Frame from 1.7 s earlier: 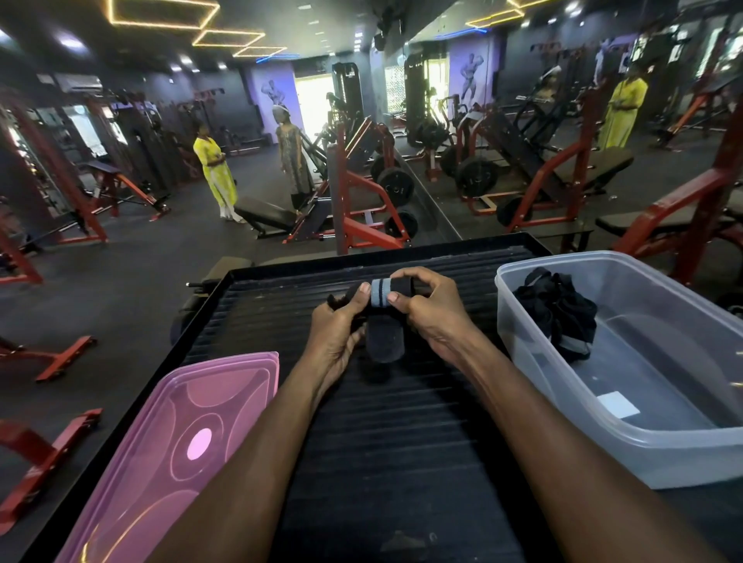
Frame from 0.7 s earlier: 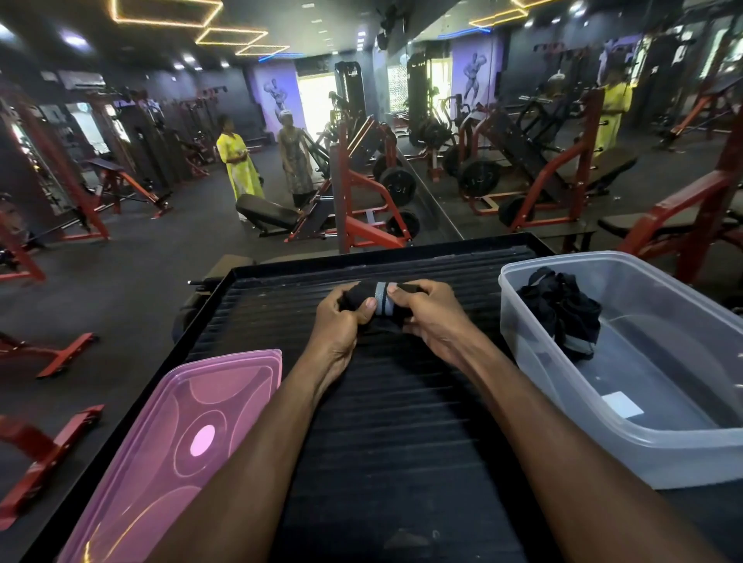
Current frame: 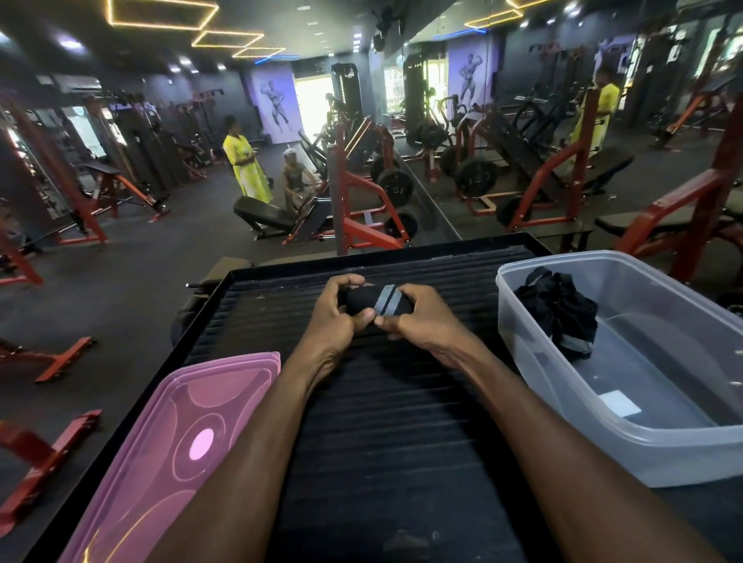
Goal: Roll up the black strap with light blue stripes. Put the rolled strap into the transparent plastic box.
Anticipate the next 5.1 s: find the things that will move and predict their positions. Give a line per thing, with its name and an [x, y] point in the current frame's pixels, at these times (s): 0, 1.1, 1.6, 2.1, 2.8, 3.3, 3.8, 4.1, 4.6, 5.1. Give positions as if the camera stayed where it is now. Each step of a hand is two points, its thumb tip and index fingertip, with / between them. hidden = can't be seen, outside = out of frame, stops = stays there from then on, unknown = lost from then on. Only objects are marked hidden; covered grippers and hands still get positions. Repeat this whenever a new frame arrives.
black strap with light blue stripes: [381, 301] [392, 285] [452, 254] [629, 309] [578, 337] [587, 349] stops
black rolled wrist strap: hidden hidden hidden [422, 328] [422, 328] [435, 316] [449, 295] [476, 272] [654, 318] [628, 383]
left hand: [371, 316]/[365, 283] [372, 285]/[360, 279] [438, 281]/[444, 280] [533, 297]/[512, 294] [520, 298]/[504, 296] [465, 337]/[434, 312] [447, 291]/[449, 288] [454, 229]/[472, 270] [565, 307]/[535, 291] [569, 318]/[537, 297]
right hand: [372, 323]/[378, 301] [377, 302]/[398, 286] [432, 255]/[457, 232] [595, 303]/[605, 280] [562, 372]/[562, 337] [512, 267]/[508, 266] [454, 313]/[449, 279] [464, 274]/[480, 247] [612, 306]/[627, 280] [617, 363]/[624, 353]

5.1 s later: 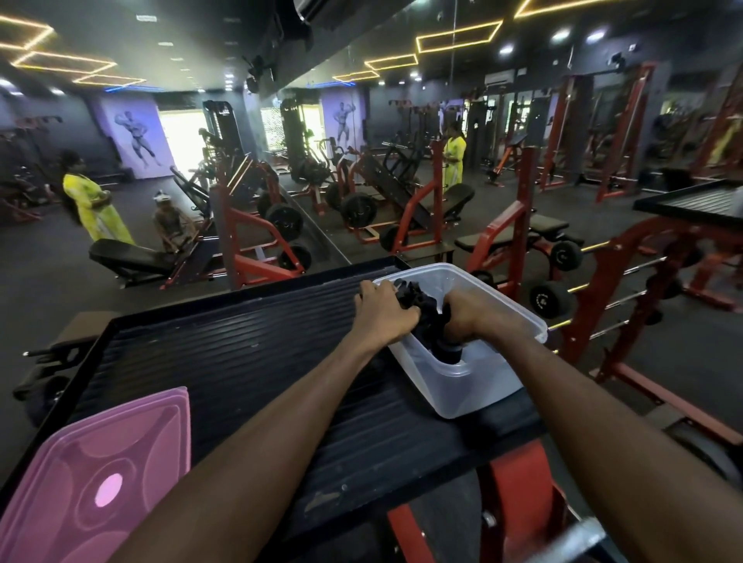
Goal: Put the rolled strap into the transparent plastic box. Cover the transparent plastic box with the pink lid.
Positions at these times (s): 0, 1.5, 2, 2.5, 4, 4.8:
pink plastic lid: [108, 490] [102, 493] [164, 431] [261, 344] [453, 308] [451, 306]
left hand: [416, 310]/[397, 300] [202, 407]/[189, 400] [228, 322]/[218, 330] [211, 232]/[219, 250] [400, 289]/[373, 285] [395, 298]/[374, 300]
right hand: [448, 336]/[451, 328] [253, 400]/[247, 409] [254, 378]/[254, 391] [291, 320]/[290, 337] [462, 281]/[476, 279] [455, 277]/[465, 270]

